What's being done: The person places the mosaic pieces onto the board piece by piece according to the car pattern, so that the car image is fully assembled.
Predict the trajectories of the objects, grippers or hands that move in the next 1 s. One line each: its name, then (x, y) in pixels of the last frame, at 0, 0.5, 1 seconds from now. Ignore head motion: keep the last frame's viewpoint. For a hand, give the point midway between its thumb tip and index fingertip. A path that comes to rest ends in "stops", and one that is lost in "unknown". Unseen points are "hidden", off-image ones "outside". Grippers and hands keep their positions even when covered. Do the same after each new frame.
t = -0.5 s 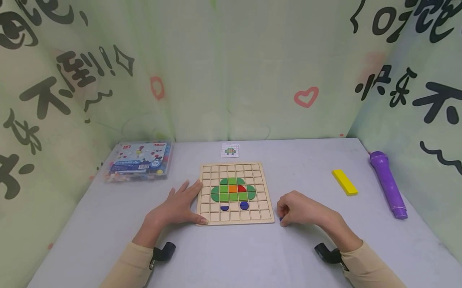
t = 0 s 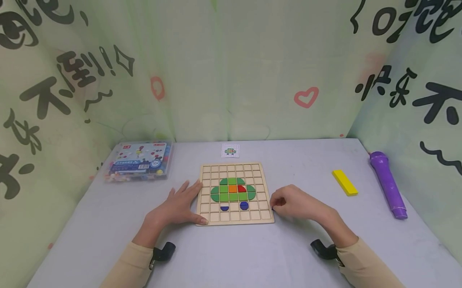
blue semicircle mosaic piece: (273, 209) (257, 201) (233, 199)
right hand: (280, 208) (264, 200) (241, 197)

